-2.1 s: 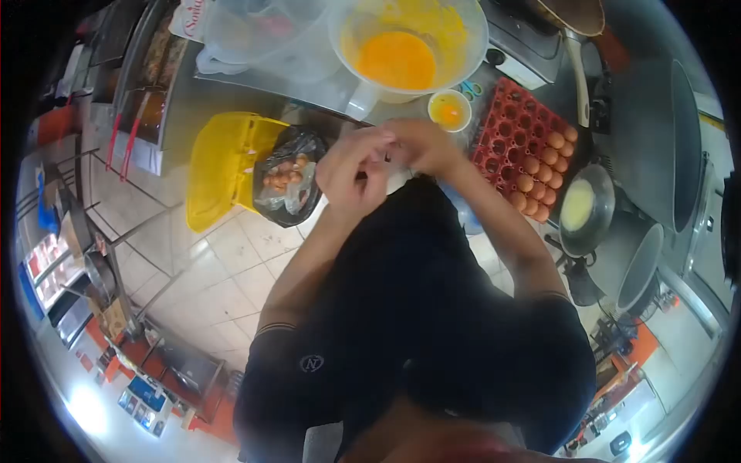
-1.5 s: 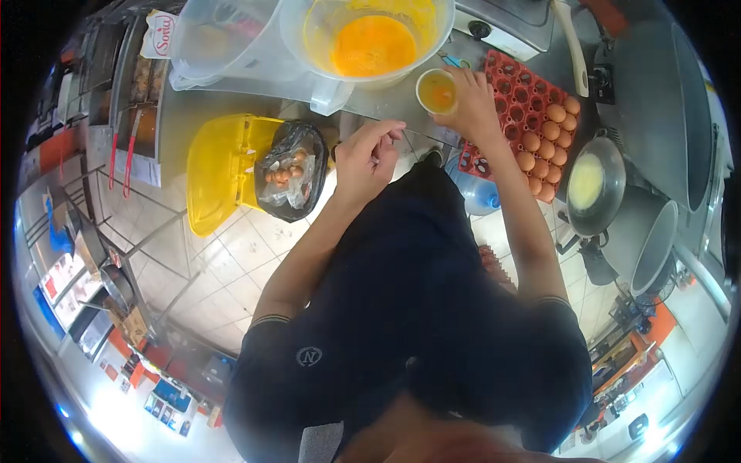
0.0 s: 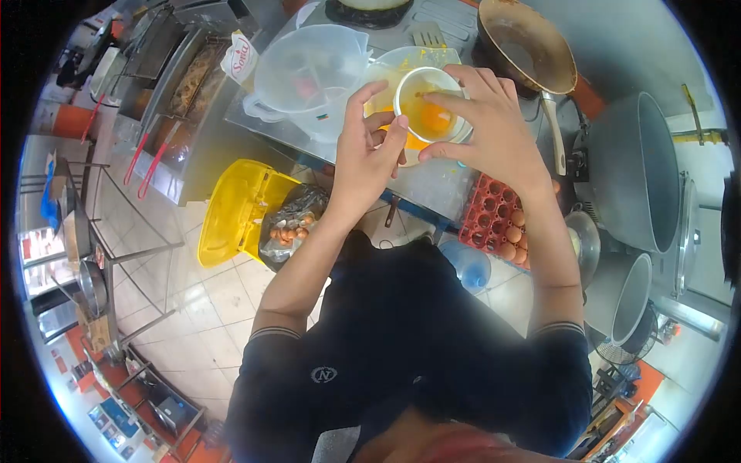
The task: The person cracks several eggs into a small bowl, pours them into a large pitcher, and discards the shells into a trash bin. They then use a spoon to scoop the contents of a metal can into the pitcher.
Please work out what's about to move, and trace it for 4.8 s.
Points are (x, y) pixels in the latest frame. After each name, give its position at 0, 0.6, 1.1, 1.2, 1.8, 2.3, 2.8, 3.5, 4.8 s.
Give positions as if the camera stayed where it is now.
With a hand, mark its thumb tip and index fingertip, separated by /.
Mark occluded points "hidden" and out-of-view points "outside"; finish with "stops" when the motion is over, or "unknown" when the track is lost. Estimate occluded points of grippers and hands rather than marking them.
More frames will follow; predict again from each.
small white bowl: (430, 105) (417, 99) (413, 91) (412, 92) (402, 94) (401, 90) (398, 63) (404, 45) (424, 27)
left hand: (406, 122)/(384, 88) (398, 115)/(375, 84) (395, 108)/(372, 79) (395, 108)/(372, 78) (390, 113)/(370, 85) (387, 107)/(366, 79) (369, 77)/(347, 49) (365, 56)/(338, 23) (385, 51)/outside
right hand: (428, 159)/(436, 103) (419, 156)/(427, 101) (417, 148)/(423, 96) (418, 148)/(423, 93) (421, 155)/(427, 102) (417, 148)/(423, 104) (395, 117)/(402, 78) (382, 96)/(384, 50) (389, 83)/(394, 23)

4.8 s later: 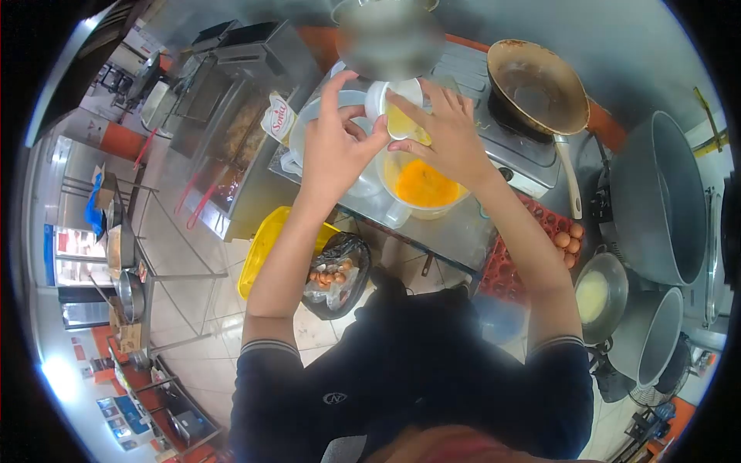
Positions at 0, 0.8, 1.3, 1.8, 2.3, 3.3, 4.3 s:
small white bowl: (396, 109) (399, 103) (368, 132) (265, 244) (258, 277) (260, 291) (483, 241)
left hand: (383, 124)/(355, 76) (390, 124)/(356, 76) (342, 155)/(317, 124) (249, 268)/(227, 254) (261, 296)/(234, 287) (254, 306)/(246, 309) (370, 233)/(348, 200)
right hand: (394, 150)/(391, 96) (398, 151)/(396, 96) (374, 183)/(365, 130) (276, 271)/(256, 240) (267, 286)/(257, 273) (256, 250)/(249, 240) (475, 263)/(496, 215)

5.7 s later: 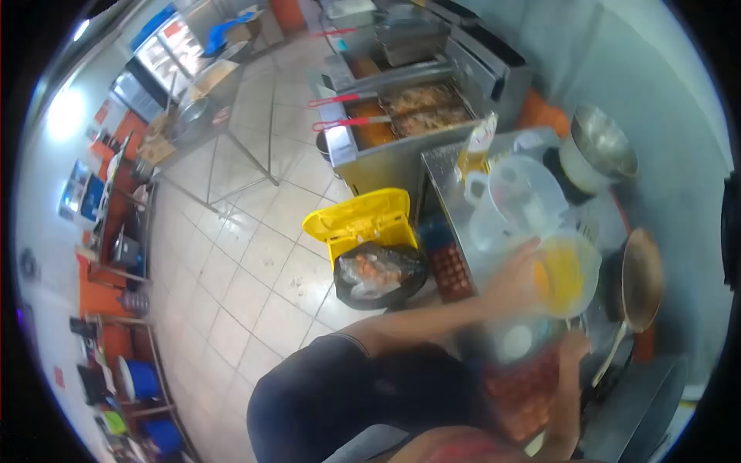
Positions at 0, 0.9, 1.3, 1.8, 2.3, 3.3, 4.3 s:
brown egg: hidden hidden hidden (573, 342) (572, 320) (538, 344) (525, 338)
left hand: (536, 288)/(544, 254) (547, 296)/(562, 264) (543, 292)/(554, 257) (532, 281)/(541, 248) (531, 284)/(536, 252) (534, 351)/(545, 335) (524, 349)/(532, 339)
right hand: (566, 333)/(572, 335) (535, 396)/(553, 385) (552, 398)/(566, 392) (569, 331)/(579, 325) (568, 307)/(579, 300) (546, 338)/(537, 335) (527, 344)/(527, 340)

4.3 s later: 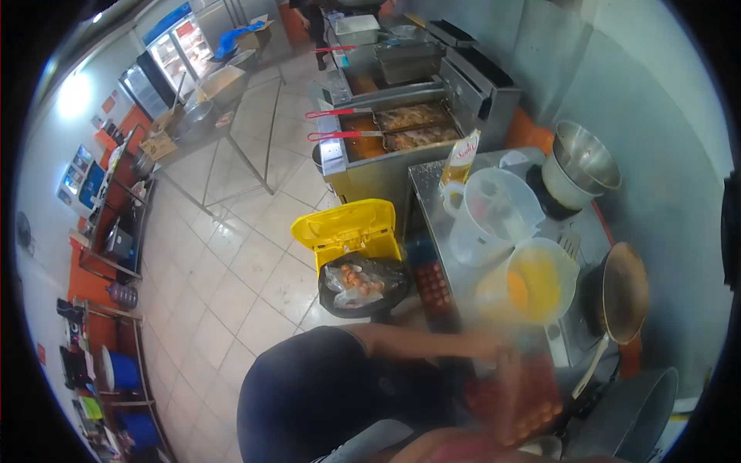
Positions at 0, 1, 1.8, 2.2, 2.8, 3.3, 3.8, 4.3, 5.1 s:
brown egg: (502, 347) hidden (345, 272) hidden hidden hidden hidden hidden hidden
brown egg: (546, 405) (546, 405) (546, 405) (546, 405) (546, 405) (546, 406) (556, 412) (547, 351) (552, 324)
left hand: (501, 358)/(510, 348) (438, 306)/(442, 288) (345, 271)/(339, 264) (357, 254)/(354, 244) (473, 269)/(468, 244) (486, 261)/(471, 238) (499, 270)/(492, 245) (503, 277)/(500, 249) (506, 280)/(500, 252)
right hand: (505, 353)/(504, 350) (464, 336)/(476, 325) (378, 266)/(388, 252) (386, 256)/(393, 243) (494, 373)/(500, 364) (542, 411)/(563, 392) (548, 413)/(564, 404) (539, 343)/(549, 337) (541, 317)/(553, 308)

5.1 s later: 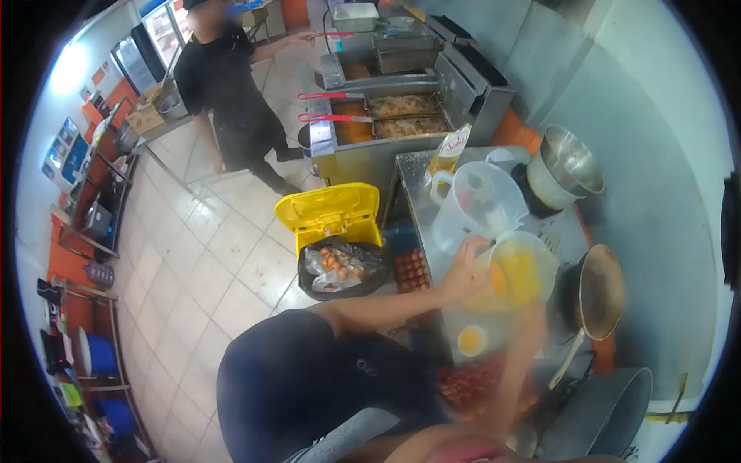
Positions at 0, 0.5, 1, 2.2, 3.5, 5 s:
brown egg: (531, 315) (526, 312) (491, 340) (478, 336) hidden (336, 252)
brown egg: (535, 399) (535, 399) (535, 399) (535, 399) hidden (531, 343)
left hand: (488, 269)/(485, 242) (489, 270)/(485, 244) (492, 345)/(501, 332) (480, 335)/(495, 329) (343, 175)/(349, 163) (495, 268)/(499, 241)
right hand: (521, 307)/(533, 299) (518, 309)/(530, 301) (503, 340)/(494, 341) (480, 348)/(488, 335) (453, 318)/(456, 313) (528, 332)/(534, 328)

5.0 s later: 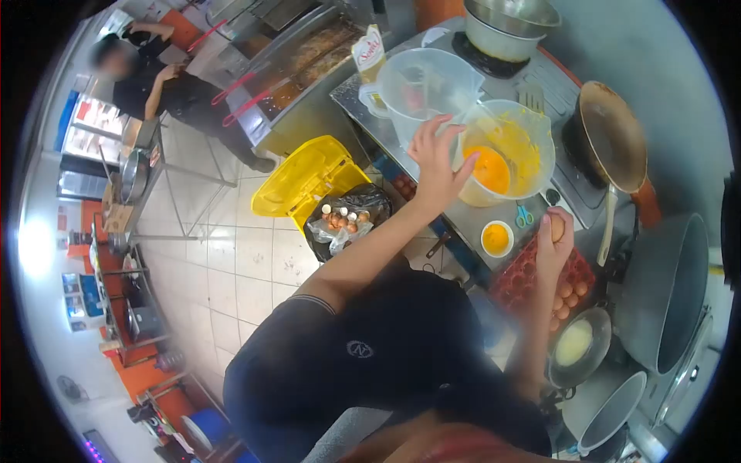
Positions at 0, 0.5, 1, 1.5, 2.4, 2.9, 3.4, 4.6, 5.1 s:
brown egg: (556, 227) (531, 197) (540, 201) (551, 221) (508, 238) (506, 236) (503, 233) (496, 235) (501, 231)
left hand: (472, 158)/(457, 127) (478, 161)/(463, 131) (475, 159)/(461, 129) (494, 231)/(507, 212) (506, 244)/(519, 231) (501, 243)/(510, 229) (500, 242)/(508, 228) (489, 250)/(496, 237) (491, 243)/(505, 225)
right hand: (547, 215)/(553, 208) (522, 189)/(532, 178) (524, 189)/(535, 177) (547, 209)/(552, 205) (512, 238)/(507, 231) (506, 234)/(502, 233) (504, 234)/(498, 228) (502, 232)/(498, 229) (501, 237)/(503, 225)

